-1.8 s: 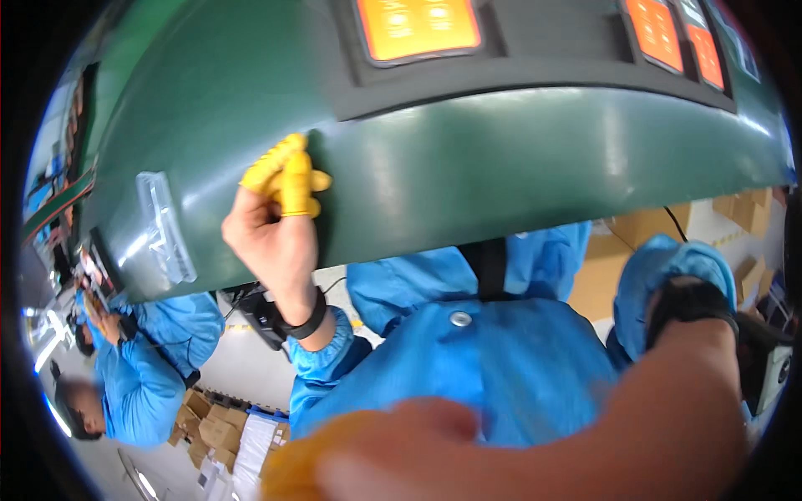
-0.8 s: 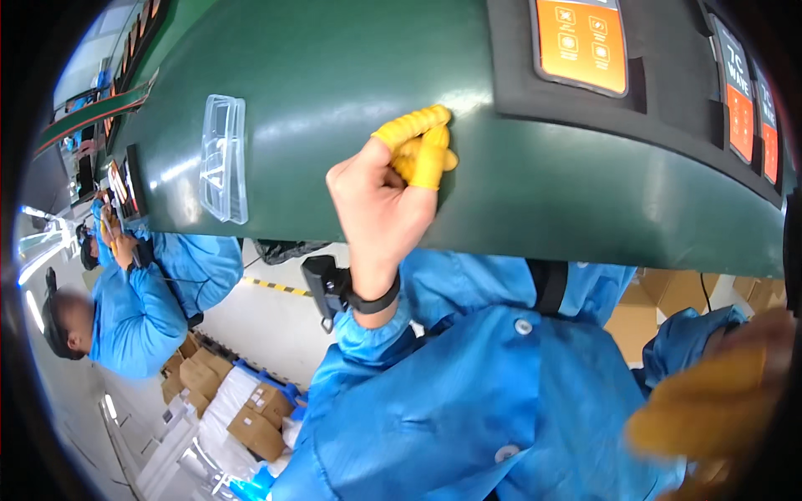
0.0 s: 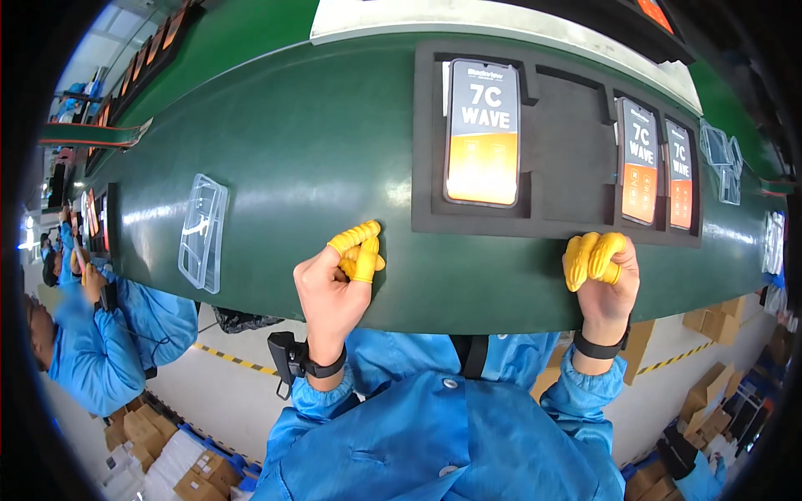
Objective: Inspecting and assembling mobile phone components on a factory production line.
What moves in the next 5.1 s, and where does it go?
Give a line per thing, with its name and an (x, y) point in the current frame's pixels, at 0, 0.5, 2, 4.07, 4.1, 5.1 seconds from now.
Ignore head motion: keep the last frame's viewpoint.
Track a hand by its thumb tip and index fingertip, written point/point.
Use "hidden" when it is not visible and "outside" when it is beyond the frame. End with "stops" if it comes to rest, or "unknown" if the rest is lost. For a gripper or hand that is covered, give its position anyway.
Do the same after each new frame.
left hand: (371, 242)/(369, 224) (354, 244)/(354, 226) (337, 242)/(360, 258) (381, 256)/(346, 206) (378, 255)/(344, 207) (352, 264)/(325, 213)
right hand: (604, 262)/(598, 271) (564, 267)/(562, 263) (533, 284)/(515, 281) (529, 276)/(514, 279) stops

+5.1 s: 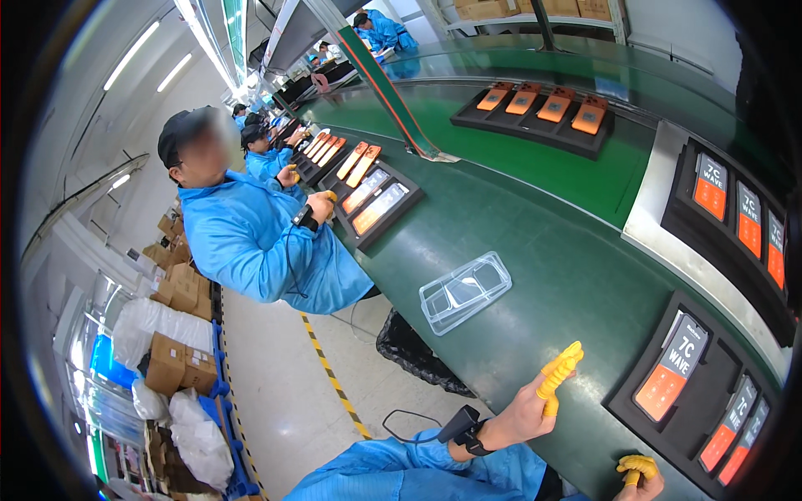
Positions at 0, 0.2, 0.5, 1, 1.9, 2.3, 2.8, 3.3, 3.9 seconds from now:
left hand: (547, 396)/(575, 359) (547, 395)/(574, 355) (548, 400)/(578, 359) (550, 402)/(580, 382) (510, 378)/(544, 364) (554, 435)/(570, 437) (542, 464)/(550, 465) (550, 469)/(557, 474) (556, 471)/(560, 472)
right hand: (635, 469)/(629, 463) (635, 470)/(629, 463) (635, 468)/(628, 463) (635, 466)/(627, 462) outside outside outside outside outside

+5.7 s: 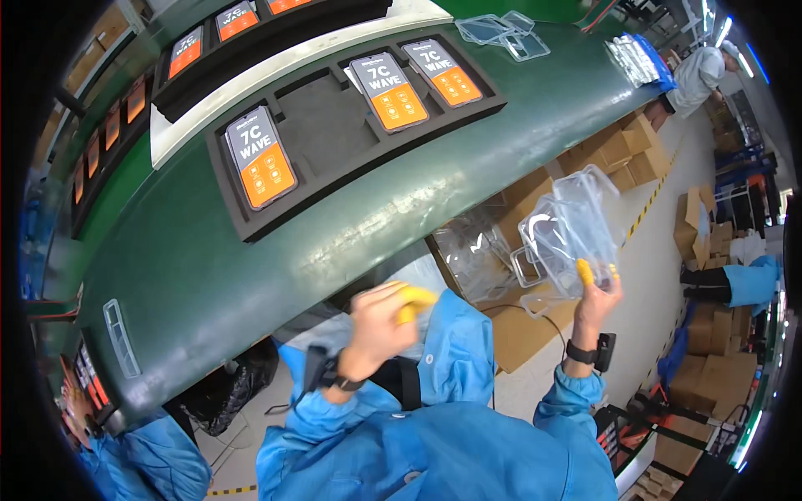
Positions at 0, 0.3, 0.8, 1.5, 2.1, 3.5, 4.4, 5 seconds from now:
black foam tray with three face-up phones: (347, 123) (347, 123) (347, 123) (347, 123) (347, 123) (464, 141) (583, 78) (572, 59)
large bunch of clear phone cases: (570, 235) (633, 179) hidden (97, 343) (95, 329) stops
left hand: (402, 301)/(420, 294) (475, 216)/(490, 194) (148, 367)/(140, 340) (128, 390)/(129, 401) (186, 368)/(169, 366) (286, 161)/(295, 179) (494, 163)/(482, 132) (369, 272)/(374, 262)
right hand: (582, 267)/(596, 255) (681, 293)/(694, 247) (41, 241)/(41, 201) (95, 338)/(107, 296) (420, 334)/(408, 332) (581, 192)/(577, 186) (580, 129)/(592, 135) (475, 269)/(479, 267)

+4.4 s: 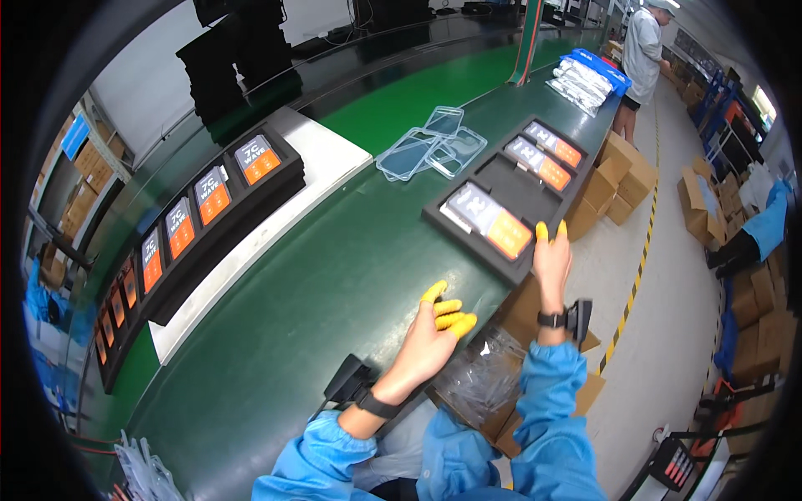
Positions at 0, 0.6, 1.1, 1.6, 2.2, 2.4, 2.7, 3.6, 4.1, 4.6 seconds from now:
black foam tray with three face-up phones: (520, 190) (494, 185) stops
bunch of clear phone cases: hidden hidden hidden hidden (524, 383) (530, 358) (593, 353) (385, 238) stops
left hand: (453, 320)/(438, 286) (355, 449)/(358, 442) (385, 435)/(391, 428) (377, 431)/(382, 423) (382, 437)/(383, 428) (374, 447)/(373, 433) (314, 453)/(308, 442) (294, 458)/(282, 445) (282, 451)/(275, 441) (291, 451)/(280, 446)
right hand: (546, 225)/(562, 221) (494, 373)/(499, 369) (487, 357)/(491, 355) (490, 358)/(493, 357) (506, 370)/(503, 369) (538, 380)/(537, 374) (582, 383)/(589, 371) (408, 195)/(430, 158) (513, 382)/(516, 379) (508, 375)/(527, 386)

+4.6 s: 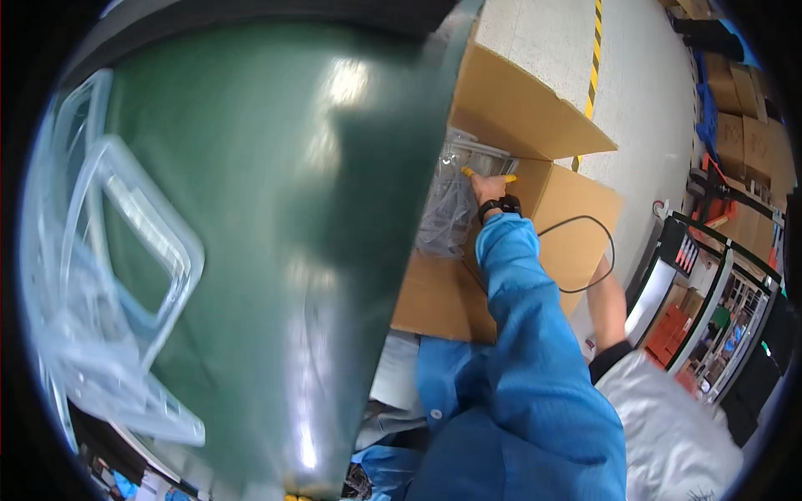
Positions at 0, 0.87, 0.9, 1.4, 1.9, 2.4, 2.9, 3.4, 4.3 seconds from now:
small bunch of clear phone cases: hidden (454, 172) (449, 174) (492, 187) hidden hidden hidden hidden hidden
left hand: (298, 495)/(288, 498) (294, 490)/(282, 491) (294, 489)/(282, 490) (285, 470)/(275, 471) outside outside outside (207, 496)/(206, 489) (197, 488)/(187, 473)
right hand: (466, 176)/(496, 181) (445, 182)/(454, 177) (444, 186)/(453, 179) (519, 207)/(521, 174) unknown

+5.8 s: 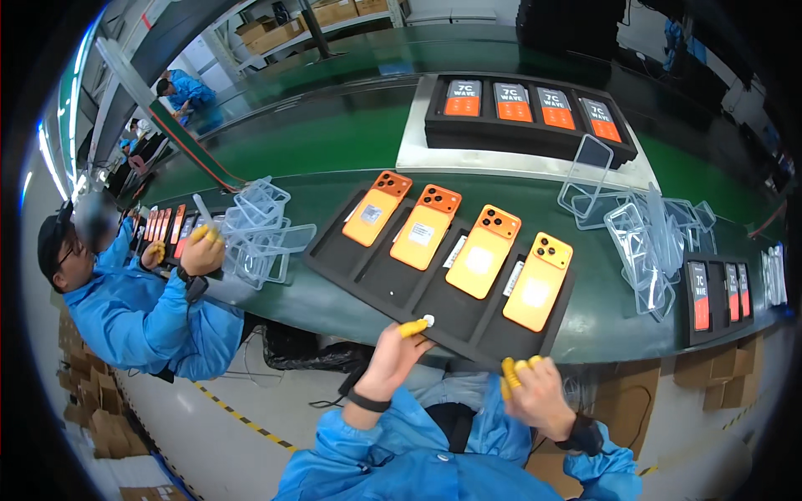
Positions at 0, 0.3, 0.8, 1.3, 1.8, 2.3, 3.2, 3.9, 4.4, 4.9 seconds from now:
black foam tray of orange face-down phones: (445, 269) (464, 270) (460, 251) stops
single clear phone case: (588, 169) (588, 169) (590, 161) (630, 169) (433, 338) (383, 323) (374, 316) (374, 316) (389, 324) (401, 330)
orange phone with 7C Wave screen film: (377, 208) (381, 232) (374, 221) (374, 221) (374, 221) (374, 221) (368, 211) (356, 213) (329, 291) (378, 339)
left hand: (418, 323)/(426, 312) (429, 366)/(436, 350) (421, 335)/(447, 335) (448, 321)/(452, 309) (391, 332)/(394, 316) (357, 319)/(350, 300) (353, 352)/(346, 336) (370, 362)/(371, 353) (403, 366)/(399, 356) (394, 370)/(404, 368)
right hand: (509, 386)/(508, 368) (567, 348)/(565, 325) (577, 173)/(601, 178) (620, 171)/(632, 156) (435, 341)/(465, 304) (395, 209)/(423, 194) (381, 227)/(402, 220) (386, 213)/(393, 211) (382, 332)/(362, 302) (400, 383)/(387, 361)

